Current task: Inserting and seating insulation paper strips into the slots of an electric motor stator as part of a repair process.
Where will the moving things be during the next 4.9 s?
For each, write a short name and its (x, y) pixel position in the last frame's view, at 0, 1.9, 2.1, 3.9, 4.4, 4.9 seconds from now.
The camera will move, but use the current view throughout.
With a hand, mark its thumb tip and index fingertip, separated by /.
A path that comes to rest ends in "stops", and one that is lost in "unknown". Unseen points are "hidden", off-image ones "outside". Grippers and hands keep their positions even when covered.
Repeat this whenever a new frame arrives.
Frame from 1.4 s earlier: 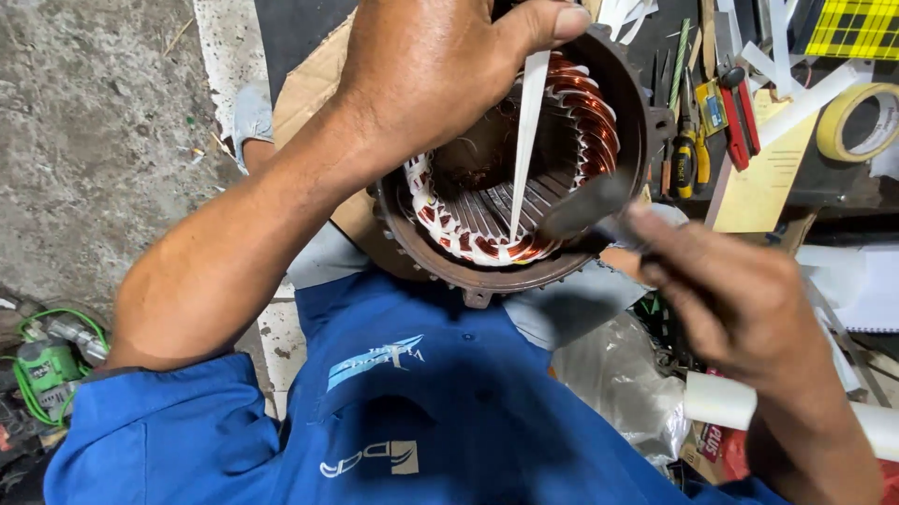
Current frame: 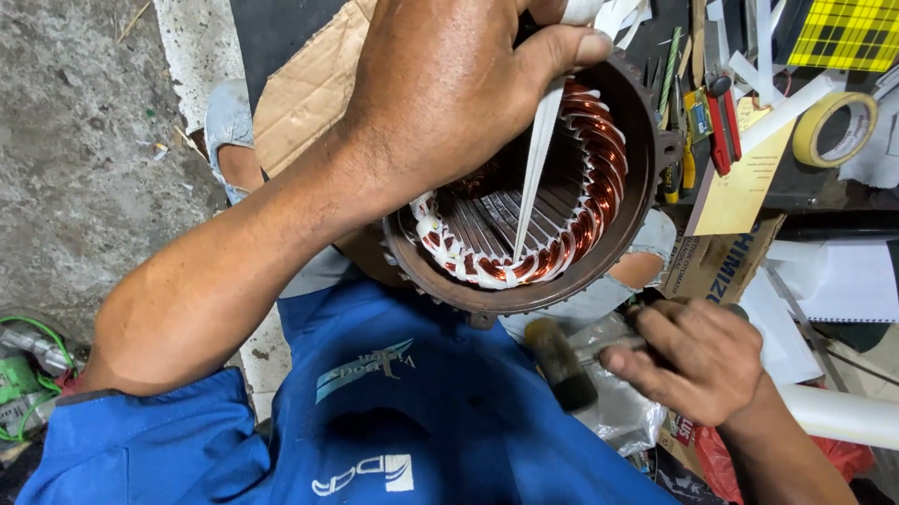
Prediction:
mallet with black handle: (590, 353) (681, 220) (678, 255) (559, 333) (564, 355) (593, 323)
long white binding tape: (539, 151) (540, 185) (540, 182) hidden hidden hidden
left hand: (592, 31)/(554, 51) (584, 57)/(566, 77) (581, 64)/(576, 48) unknown
right hand: (607, 330)/(601, 330) (671, 205)/(688, 192) (503, 314)/(509, 301) (621, 324)/(595, 324) (618, 332)/(592, 328) (640, 310)/(638, 307)

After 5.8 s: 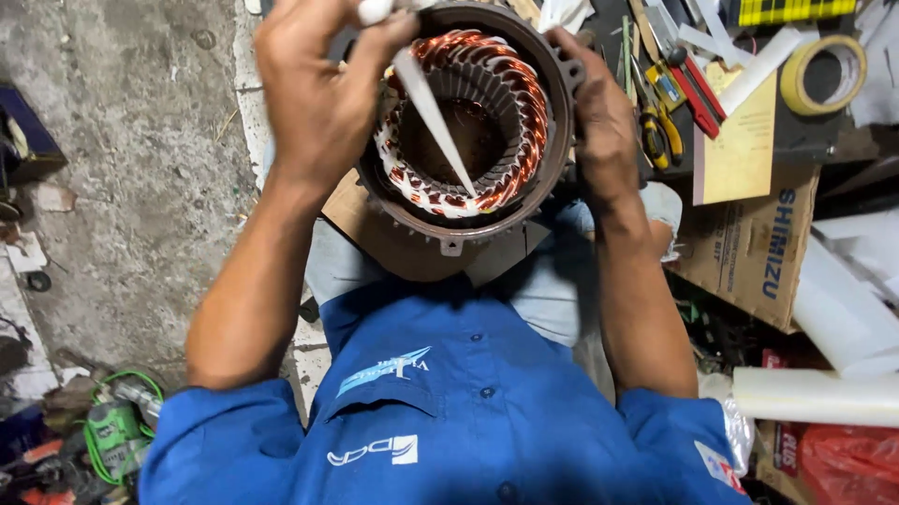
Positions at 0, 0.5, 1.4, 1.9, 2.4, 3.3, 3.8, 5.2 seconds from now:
mallet with black handle: (604, 96) (598, 78) (598, 78) (598, 78) (598, 78) (598, 78) hidden hidden
long white binding tape: (430, 115) (430, 116) (497, 104) (511, 115) (533, 174) (526, 80) (535, 89) (547, 94)
left hand: (411, 13)/(407, 20) (403, 18)/(392, 51) (453, 161)/(448, 158) (460, 198)/(453, 206) (484, 243)/(481, 193) (478, 212)/(483, 194) (486, 216)/(486, 199) (481, 218)/(488, 201)
right hand: (602, 88)/(558, 40) (586, 104)/(562, 56) (468, 145)/(472, 139) (498, 146)/(490, 155) (539, 260)/(531, 259) (496, 221)/(495, 201) (515, 219)/(504, 208) (524, 225)/(514, 218)

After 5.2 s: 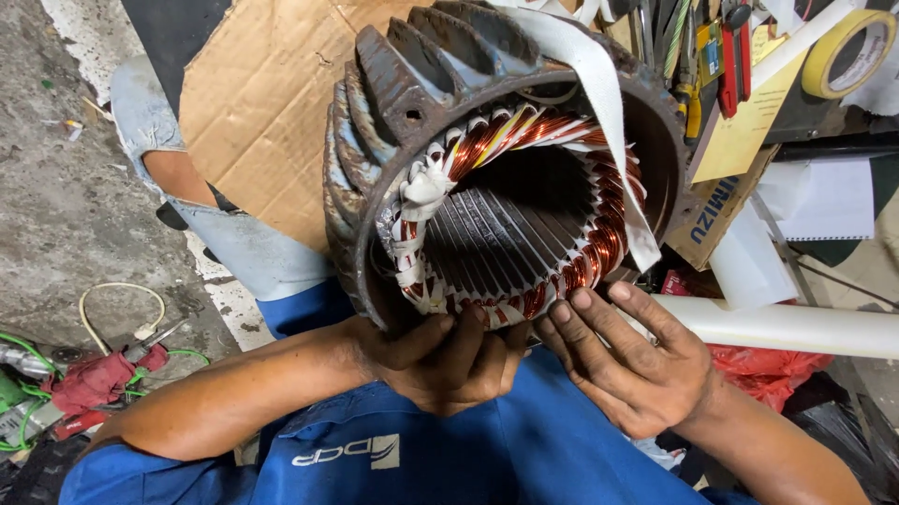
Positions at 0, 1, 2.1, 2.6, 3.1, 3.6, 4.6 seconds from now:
long white binding tape: (615, 140) (611, 139) (602, 137) (600, 141) (606, 150) (592, 224) hidden
left hand: (508, 332)/(521, 315) (504, 325)/(528, 318) (517, 322)/(495, 334) (510, 329)/(516, 321) (505, 333)/(519, 330) (530, 435)/(519, 393) (505, 373)/(501, 365)
right hand: (555, 323)/(545, 320) (558, 328)/(542, 321) (556, 330)/(535, 325) (555, 331)/(535, 328) (558, 347)/(549, 335) (614, 269)/(621, 274) unknown

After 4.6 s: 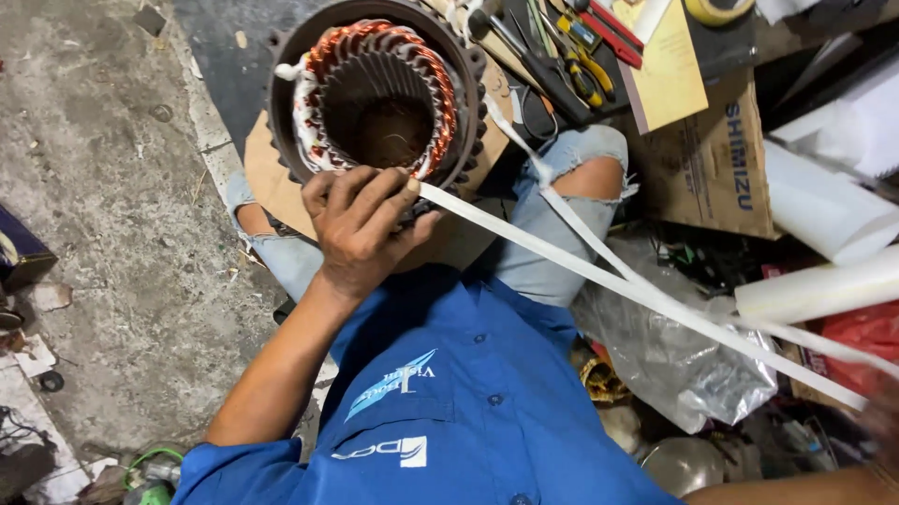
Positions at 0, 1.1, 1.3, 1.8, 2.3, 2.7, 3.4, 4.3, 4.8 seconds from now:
long white binding tape: hidden (507, 200) (504, 206) (488, 208) (485, 228) (495, 232) (509, 231) (491, 237) (472, 198)
copper wire needle: hidden hidden outside (617, 172) (417, 249) (493, 246) (525, 155) (474, 112) (462, 147)
left hand: (434, 204)/(416, 182) (431, 200)/(418, 181) (440, 203)/(425, 186) (423, 233)/(427, 178) (389, 203)/(418, 183) (434, 223)/(416, 181) (408, 215)/(406, 194) (405, 224)/(393, 201) (417, 213)/(416, 186)

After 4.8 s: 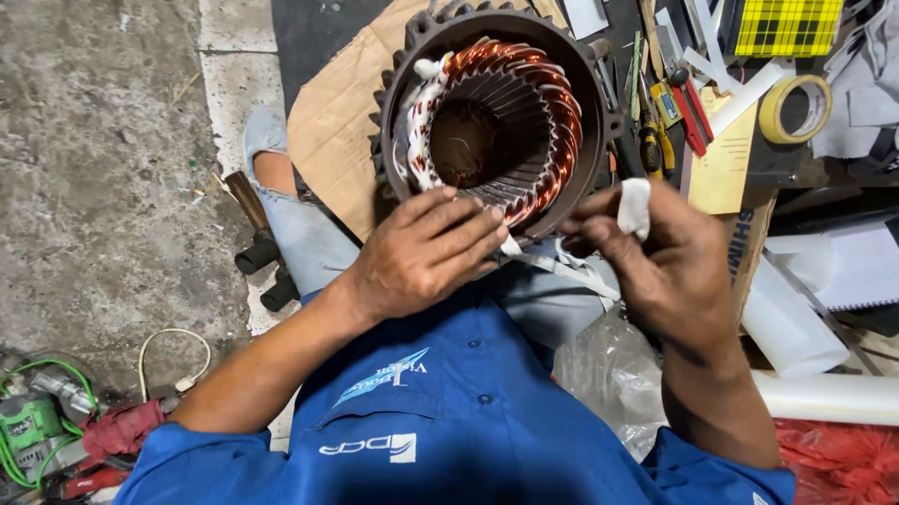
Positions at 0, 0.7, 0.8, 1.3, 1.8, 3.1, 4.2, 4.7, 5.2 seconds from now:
long white binding tape: (569, 269) (554, 248) (541, 250) (545, 258) (553, 274) (523, 253) (561, 272) (534, 245) (532, 159)
copper wire needle: (566, 207) (525, 232) (523, 233) hidden hidden hidden hidden hidden hidden
left hand: (492, 255)/(503, 230) (485, 218)/(510, 203) (483, 220)/(507, 204) (490, 260)/(508, 220) (480, 232)/(486, 227) (489, 234)/(479, 220) (484, 231)/(490, 231) (497, 232)/(491, 220) (496, 231)/(489, 215)
right hand: (587, 231)/(587, 209) (544, 288)/(547, 266) (540, 277)/(534, 257) (532, 182)/(520, 163) (512, 189)/(507, 168) (534, 155)/(508, 137) (528, 171)/(539, 174) (542, 168)/(508, 157) unknown

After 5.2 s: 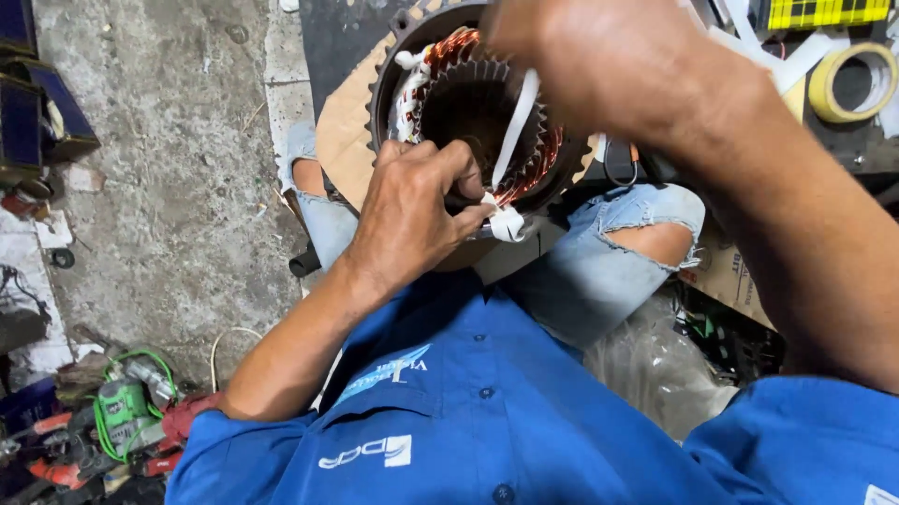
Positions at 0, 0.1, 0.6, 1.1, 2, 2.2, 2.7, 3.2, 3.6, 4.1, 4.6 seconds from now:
long white binding tape: (514, 133) (506, 211) (511, 153) (528, 135) (502, 119) (488, 97) (470, 73) (458, 95) stops

